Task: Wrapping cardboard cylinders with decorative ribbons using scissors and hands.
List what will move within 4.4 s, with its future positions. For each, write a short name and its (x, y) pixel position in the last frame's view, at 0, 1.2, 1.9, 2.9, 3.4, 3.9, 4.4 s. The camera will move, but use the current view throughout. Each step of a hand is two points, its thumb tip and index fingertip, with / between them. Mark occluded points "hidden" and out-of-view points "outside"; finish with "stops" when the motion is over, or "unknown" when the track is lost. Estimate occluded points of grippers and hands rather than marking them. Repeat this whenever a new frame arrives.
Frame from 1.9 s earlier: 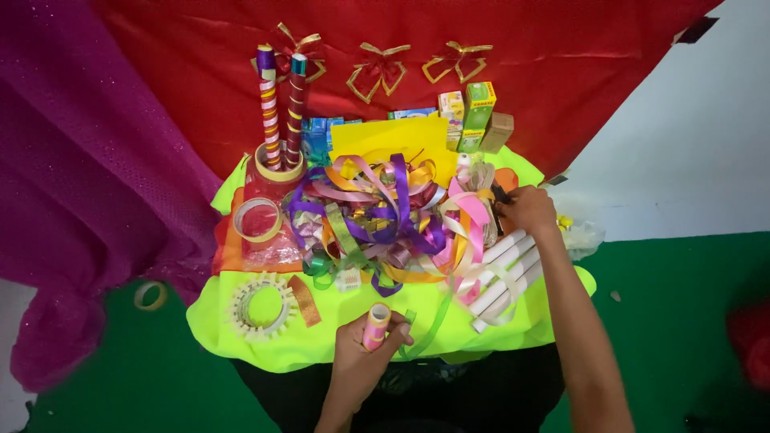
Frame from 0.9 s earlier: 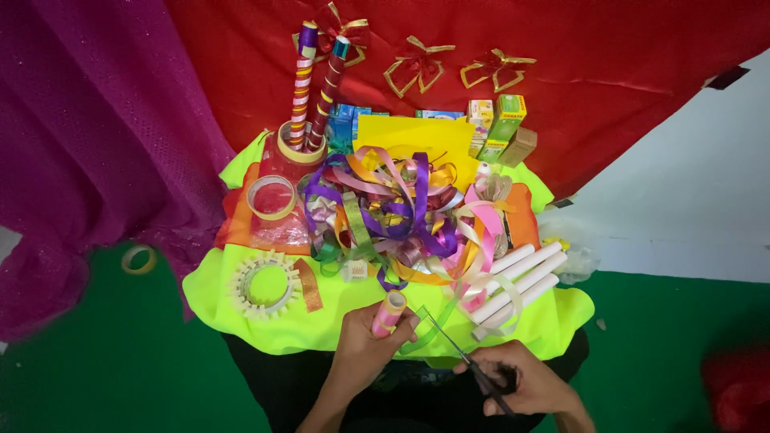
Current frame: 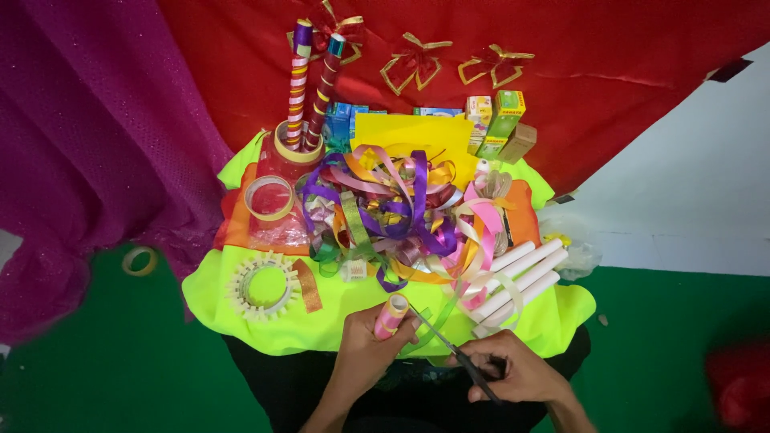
yellow tube wrapped in pink ribbon: (386, 325) (383, 323) (383, 323) (384, 325) (383, 325) (381, 327) (366, 328)
black-handled scissors: (458, 355) (457, 353) (456, 352) (455, 352) (455, 352) (455, 354) (503, 298)
left hand: (415, 326)/(415, 327) (412, 323)/(413, 326) (412, 324)/(413, 327) (412, 325)/(414, 326) (412, 325)/(414, 326) (410, 327)/(412, 329) (399, 325)/(399, 326)
right hand: (466, 399)/(450, 368) (463, 399)/(448, 372) (461, 397)/(452, 375) (461, 396)/(455, 379) (460, 396)/(455, 378) (458, 397)/(454, 381) (503, 332)/(495, 300)

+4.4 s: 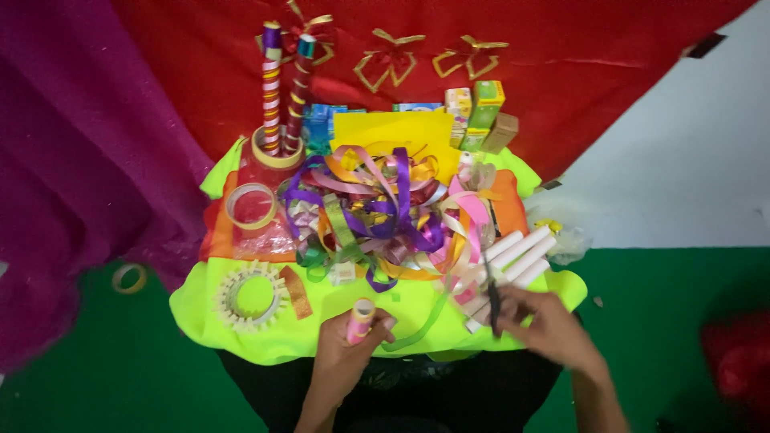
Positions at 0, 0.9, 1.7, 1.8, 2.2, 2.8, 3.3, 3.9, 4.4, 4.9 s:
yellow tube wrapped in pink ribbon: (357, 331) (341, 347) (343, 350) (344, 349) (346, 348) (365, 341) (368, 340) (388, 326) (381, 350) (382, 347)
black-handled scissors: (492, 292) (502, 201) stops
sheer green ribbon: (425, 327) (428, 329) (416, 336) (417, 335) (421, 332) (422, 322) (429, 332) (442, 322) (437, 318) (432, 308)
left hand: (390, 325)/(390, 326) (373, 325)/(374, 326) (374, 327)/(377, 326) (376, 328)/(378, 328) (380, 325)/(382, 325) (402, 320)/(400, 321) (388, 314)/(389, 291) (399, 307)/(411, 315) (389, 304)/(411, 289) (390, 302)/(416, 293)
right hand: (496, 325)/(487, 293) (507, 207)/(509, 207) (403, 306)/(409, 305) (417, 318)/(419, 316) (528, 390)/(522, 383) (399, 354)/(402, 311) (428, 317)/(421, 313) (445, 319)/(440, 314) (457, 313)/(449, 315) (434, 313)/(432, 312)

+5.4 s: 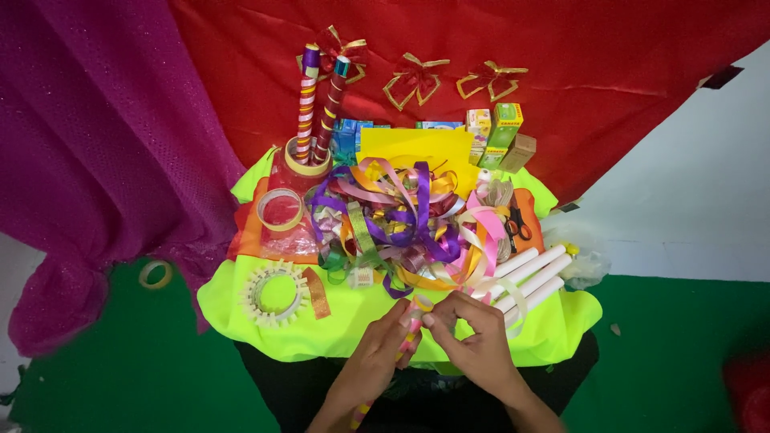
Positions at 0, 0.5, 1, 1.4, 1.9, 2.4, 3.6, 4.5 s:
yellow tube wrapped in pink ribbon: (396, 352) (395, 341) (388, 344) (374, 353) (368, 361) (368, 362) (367, 367) (362, 367)
left hand: (407, 314)/(428, 318) (412, 316)/(428, 318) (424, 333)/(409, 308) (416, 329)/(420, 309) (424, 334)/(410, 303) (420, 337)/(418, 304) (425, 334)/(412, 330) (443, 354)/(425, 336)
right hand: (428, 323)/(434, 328) (440, 326)/(441, 332) (446, 328)/(445, 326) (442, 329)/(440, 328) (444, 331)/(444, 329) (443, 332)/(441, 334) (435, 345)/(433, 343) (452, 357)/(452, 349)

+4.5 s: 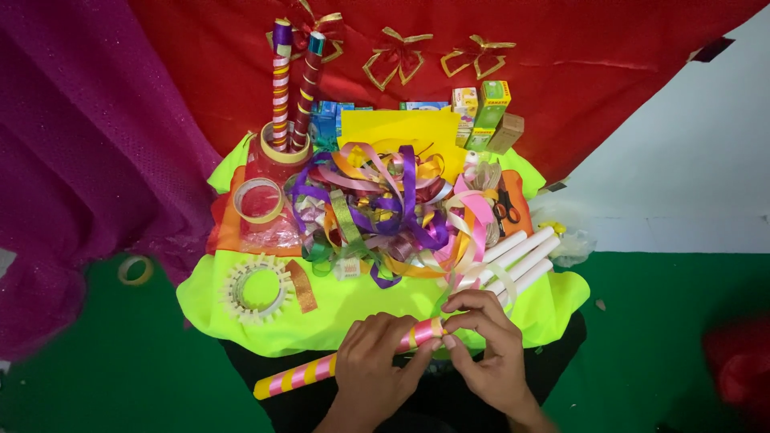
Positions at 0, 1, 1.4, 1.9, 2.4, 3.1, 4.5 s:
yellow tube wrapped in pink ribbon: (351, 358) (353, 356) (353, 356) (352, 359) (353, 359) (349, 357) (288, 398)
sheer green ribbon: (443, 301) (443, 301) (444, 299) (444, 300) (443, 301) (438, 303) (377, 342)
left hand: (434, 341)/(415, 324) (431, 338)/(419, 325) (431, 338)/(418, 323) (430, 339)/(417, 325) (431, 343)/(417, 323) (422, 339)/(410, 327) (350, 361)/(343, 351)
right hand: (443, 343)/(443, 336) (441, 337)/(443, 329) (451, 346)/(445, 331) (443, 341)/(444, 331) (440, 339)/(443, 330) (434, 338)/(436, 331) (292, 264)/(297, 262)

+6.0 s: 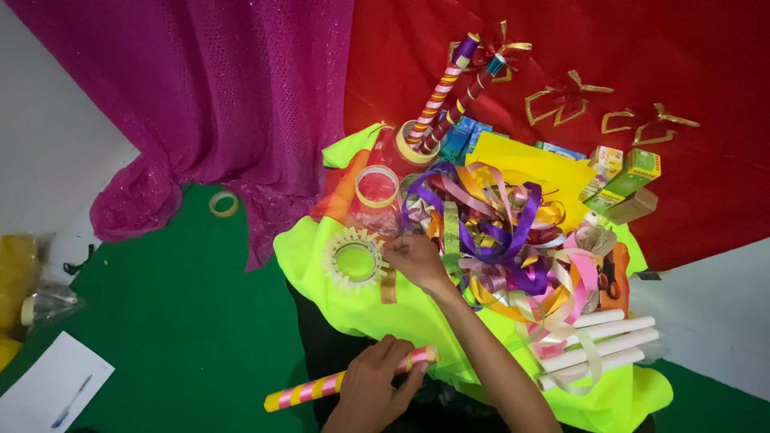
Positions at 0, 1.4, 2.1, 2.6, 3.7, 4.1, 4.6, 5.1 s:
yellow tube wrapped in pink ribbon: (351, 379) (341, 366) (361, 373) (363, 373) (364, 375) (369, 371) (373, 367) (379, 366)
sheer green ribbon: (449, 358) (452, 364) (474, 384) (474, 380) (471, 379) (475, 379) (476, 379) (480, 372)
left hand: (422, 367)/(415, 356) (424, 347)/(412, 341) (450, 365)/(436, 358) (450, 363)/(434, 360) (451, 362)/(435, 357) (457, 365)/(444, 355) (461, 364)/(446, 351) (460, 362)/(447, 347)
right hand: (386, 256)/(388, 254) (460, 340)/(460, 336) (476, 358)/(485, 357) (472, 360)/(483, 353) (476, 359)/(480, 353) (478, 361)/(479, 352) (482, 362)/(485, 355) (491, 364)/(489, 342)

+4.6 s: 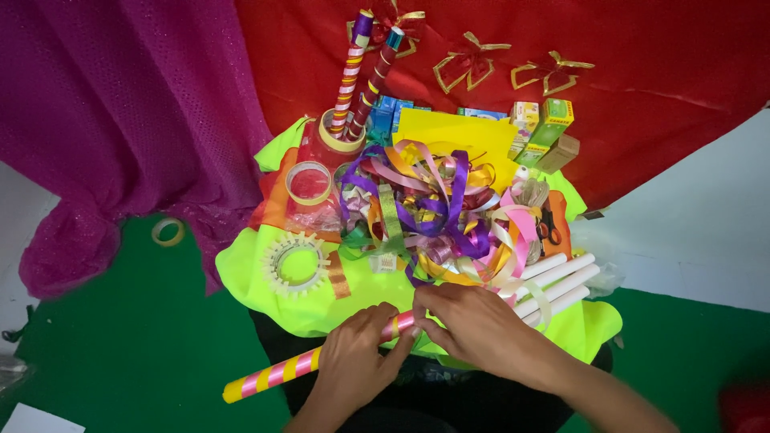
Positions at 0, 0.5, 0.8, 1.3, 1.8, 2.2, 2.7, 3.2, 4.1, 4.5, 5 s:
yellow tube wrapped in pink ribbon: (325, 356) (331, 353) (341, 353) (344, 352) (351, 349) (361, 351) (362, 354) (368, 355) (367, 355) (372, 352) (377, 351)
sheer green ribbon: (427, 343) (429, 335) (440, 320) (446, 311) hidden hidden hidden (463, 311) stops
left hand: (411, 332)/(396, 324) (409, 331)/(395, 319) (419, 335)/(404, 322) (424, 335)/(412, 324) (431, 333)/(420, 318) (432, 336)/(423, 320) (438, 341)/(429, 316) stops
right hand: (428, 326)/(429, 319) (433, 325)/(429, 306) (438, 334)/(432, 326) (432, 331)/(437, 330) (434, 324)/(442, 329) (438, 315)/(447, 331) (443, 335)/(450, 337) (465, 338)/(463, 328) (446, 337)/(451, 328) (447, 339)/(454, 341) (445, 338)/(449, 336)

